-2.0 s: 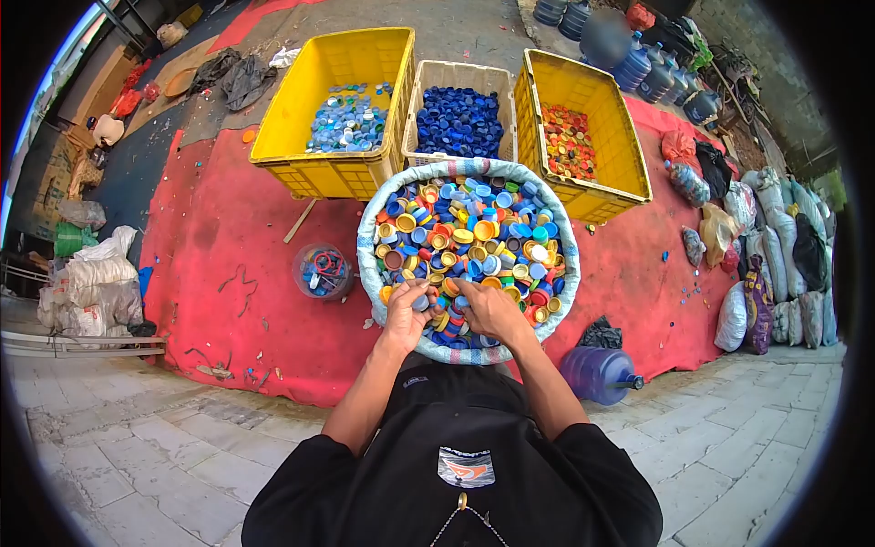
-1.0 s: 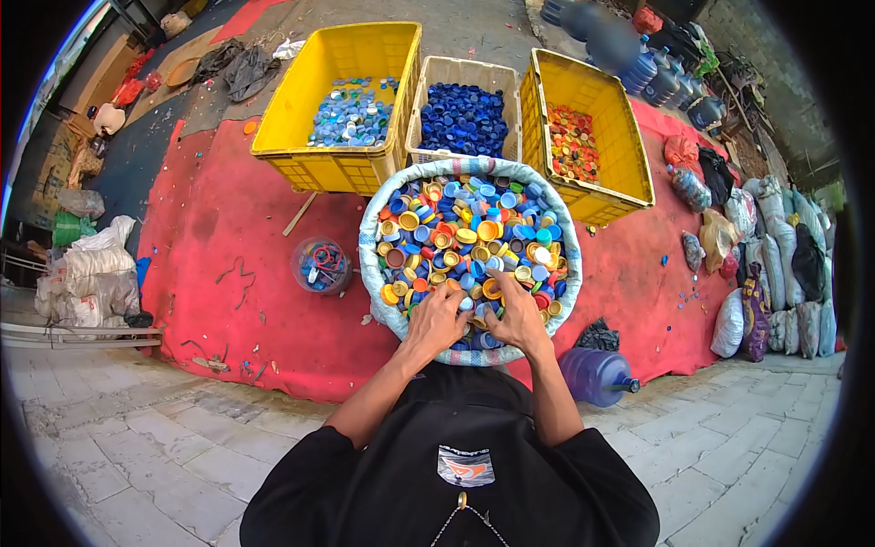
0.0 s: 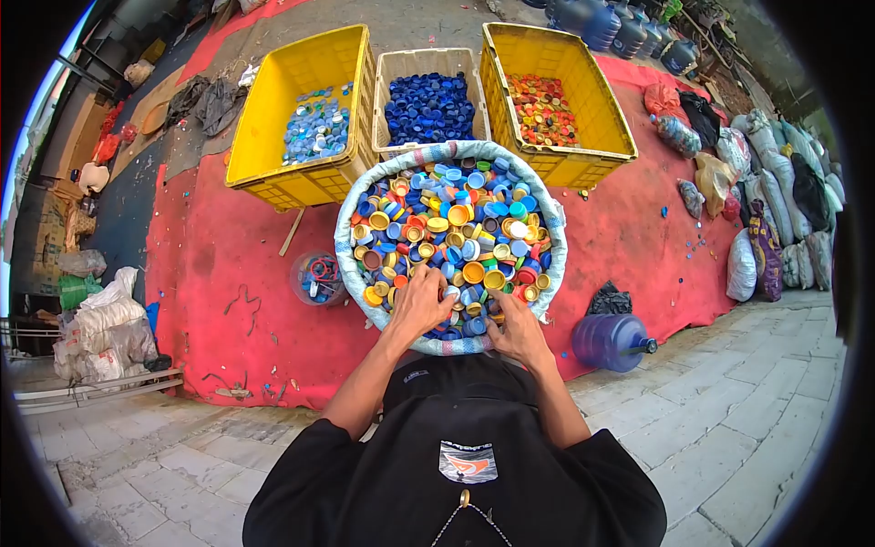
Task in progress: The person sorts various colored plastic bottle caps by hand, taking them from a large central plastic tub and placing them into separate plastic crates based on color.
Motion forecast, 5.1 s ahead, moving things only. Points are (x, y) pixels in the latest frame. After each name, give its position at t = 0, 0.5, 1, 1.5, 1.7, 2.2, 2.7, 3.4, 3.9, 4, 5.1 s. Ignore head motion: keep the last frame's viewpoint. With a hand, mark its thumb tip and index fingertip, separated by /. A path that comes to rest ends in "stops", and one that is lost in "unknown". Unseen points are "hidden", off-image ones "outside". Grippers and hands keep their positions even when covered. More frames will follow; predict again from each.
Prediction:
light blue bottle caps: hidden hidden hidden (426, 280) (411, 292) (418, 285) (422, 279) (352, 261) hidden hidden hidden
light blue bottle caps: hidden hidden (495, 307) (498, 315) (487, 308) (470, 305) (469, 311) (411, 257) hidden hidden hidden
red bottle cap: hidden hidden hidden hidden (422, 274) (432, 269) (448, 286) hidden hidden hidden hidden
left hand: (452, 299)/(439, 283) (453, 305)/(450, 283) (456, 305)/(448, 280) (435, 277)/(429, 271) (403, 266)/(415, 264) (410, 263)/(425, 264) (410, 265)/(427, 263) (346, 253)/(357, 243) (276, 195)/(288, 188) (301, 214)/(305, 209) (376, 225)/(376, 197)
right hand: (489, 323)/(492, 290) (477, 334)/(478, 305) (488, 313)/(496, 286) (501, 295)/(498, 276) (502, 292)/(488, 275) (444, 303)/(441, 294) (464, 278)/(454, 280) (417, 266)/(404, 243) (382, 149)/(401, 133) (415, 170)/(429, 153) (512, 298)/(515, 276)

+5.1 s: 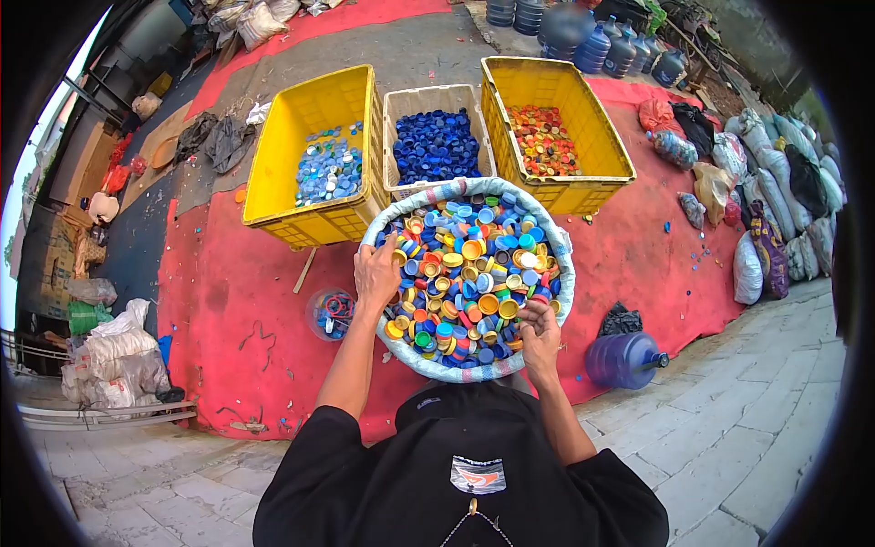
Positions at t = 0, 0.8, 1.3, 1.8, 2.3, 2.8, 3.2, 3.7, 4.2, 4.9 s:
yellow bottle caps: hidden (390, 304) (397, 332) (416, 306) (433, 282) (405, 332) (409, 328) (468, 303) (527, 256) hidden
yellow bottle caps: hidden hidden (507, 309) (525, 333) (521, 331) (494, 286) (474, 254) (521, 303) (566, 282) hidden
left hand: (394, 263)/(394, 235) (372, 298)/(385, 285) (401, 310)/(395, 309) (443, 290)/(434, 269) (447, 281)/(441, 279) (397, 305)/(404, 304) (389, 305)/(407, 298) (461, 276)/(480, 277) (518, 235)/(532, 239) (467, 241)/(464, 239)
right hand: (525, 324)/(528, 303) (500, 320)/(515, 294) (499, 312)/(511, 293) (547, 312)/(534, 317) (515, 313)/(516, 313) (474, 274)/(477, 259) (470, 264)/(474, 249) (534, 301)/(522, 279) (561, 291)/(564, 265) (574, 266)/(579, 247)

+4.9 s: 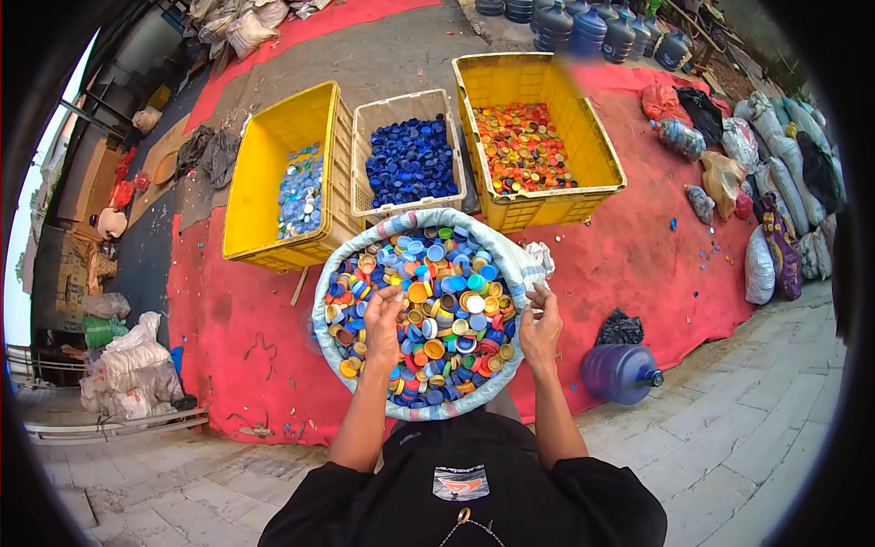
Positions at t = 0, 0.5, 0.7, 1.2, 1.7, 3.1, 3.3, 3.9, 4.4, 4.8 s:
blue bottle caps: hidden hidden hidden (480, 306) (510, 380) hidden hidden (492, 303) (504, 374) (514, 373)
left hand: (399, 294)/(399, 289) (398, 349)/(398, 344) (392, 349)/(393, 345) (413, 332)/(409, 326) (449, 295)/(432, 274) (361, 357)/(374, 356) (362, 358)/(373, 356) (383, 302)/(383, 304) (436, 257)/(429, 239) (440, 257)/(436, 236)
right hand: (527, 310)/(535, 288) (461, 296)/(463, 266) (461, 294)/(460, 266) (478, 315)/(494, 285) (529, 372)/(514, 367) (438, 258)/(416, 242) (439, 260)/(419, 245) (505, 289)/(484, 279) (515, 373)/(500, 350) (524, 372)/(513, 348)

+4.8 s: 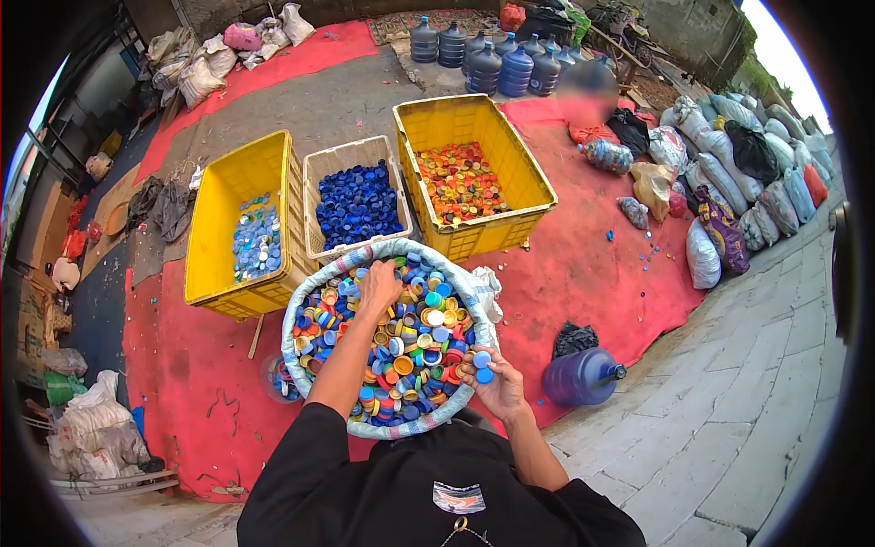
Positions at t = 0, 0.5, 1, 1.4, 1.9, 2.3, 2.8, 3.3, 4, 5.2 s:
blue bottle caps: (483, 368) (470, 371) (418, 376) (404, 385) (395, 384) (359, 388) (289, 339) hidden hidden hidden
pale blue bottle caps: hidden (381, 283) (352, 380) (349, 403) (346, 397) (319, 395) (256, 348) hidden hidden hidden
left hand: (398, 281)/(392, 263) (373, 272)/(385, 269) (338, 354)/(353, 345) (341, 382)/(351, 379) (343, 394)/(345, 374) (321, 405)/(314, 376) (257, 354)/(254, 329) (252, 354)/(257, 345) (313, 369)/(311, 367) (324, 308)/(305, 310)
right hand: (491, 364)/(477, 347) (477, 366)/(464, 351) (419, 360)/(412, 361) (399, 376)/(393, 369) (402, 401)/(387, 364) (367, 407)/(351, 373) (298, 355)/(282, 331) (308, 340)/(310, 316) (407, 377)/(397, 359) (413, 388)/(409, 370)

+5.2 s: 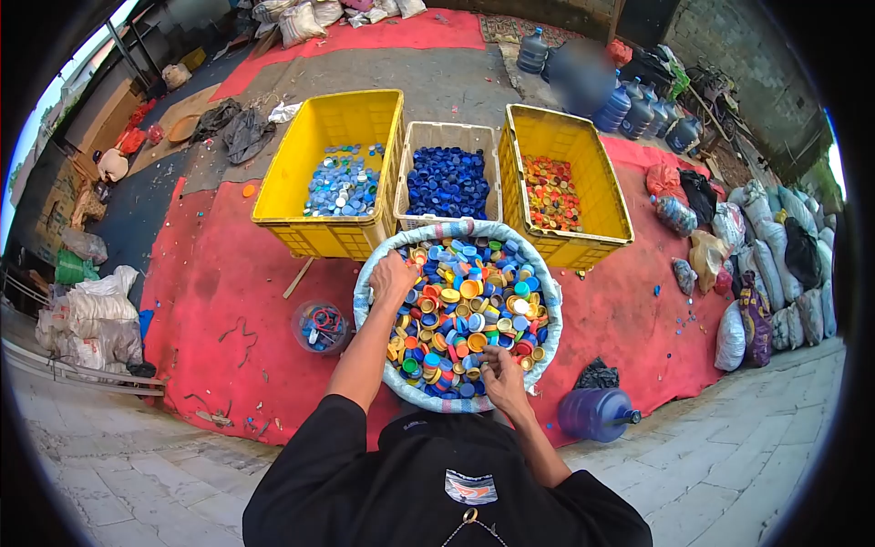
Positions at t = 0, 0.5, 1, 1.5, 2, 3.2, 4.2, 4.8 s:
pale blue bottle caps: hidden hidden (408, 331) hidden hidden hidden (403, 331) (431, 317)
light blue bottle caps: hidden hidden hidden hidden (541, 335) (521, 362) hidden (495, 350)
left hand: (417, 265)/(395, 261) (414, 269)/(394, 262) (396, 303)/(416, 310) (454, 338)/(448, 334) (472, 327)/(469, 310) (476, 329)/(463, 307) (413, 330)/(408, 327) (442, 324)/(424, 306)
right hand: (486, 366)/(486, 348) (485, 364)/(484, 348) (527, 335)/(530, 317) (525, 329)/(517, 312) (540, 337)/(542, 325) (517, 361)/(516, 351) (467, 369)/(473, 353) (494, 348)/(492, 344)

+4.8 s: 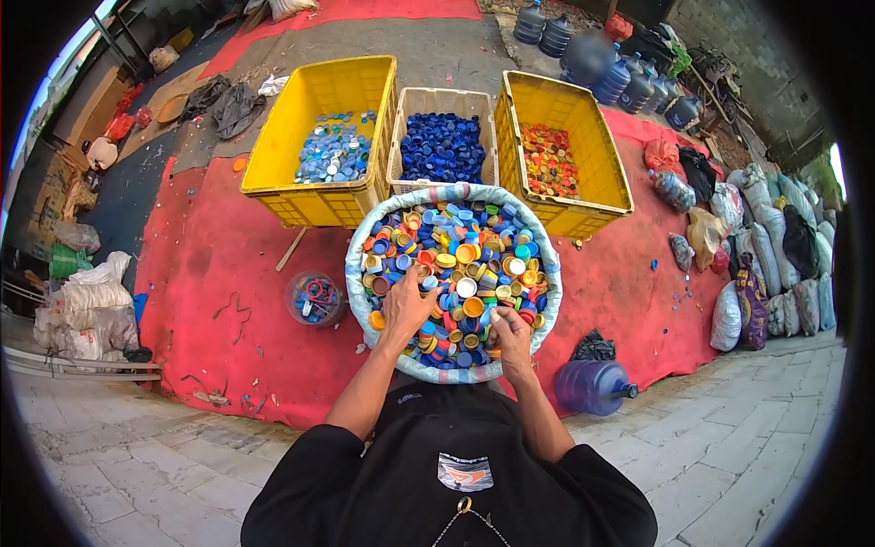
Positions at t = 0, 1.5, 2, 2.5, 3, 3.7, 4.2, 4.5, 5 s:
pale blue bottle caps: (427, 283) (276, 162) hidden hidden hidden hidden hidden hidden hidden
light blue bottle caps: (494, 317) (334, 138) hidden hidden hidden hidden hidden hidden hidden
dark blue bottle cap: hidden hidden hidden hidden hidden (429, 263) (393, 307) (394, 302) hidden
dark blue bottle cap: hidden hidden hidden hidden hidden hidden hidden (512, 268) (517, 291)
left hand: (437, 290)/(419, 271) (259, 162)/(286, 167) (372, 259)/(381, 273) (476, 260)/(478, 237) (489, 263)/(496, 233) (423, 249)/(431, 246) (390, 281)/(392, 283) (419, 293)/(413, 292) (438, 296)/(440, 278)
right hand: (493, 315)/(490, 311) (353, 173)/(354, 155) (439, 336)/(426, 324) (510, 336)/(504, 327) (524, 343)/(520, 332) (522, 292)/(520, 279) (502, 279)/(498, 261) (500, 272)/(508, 256) (532, 279)/(526, 275)

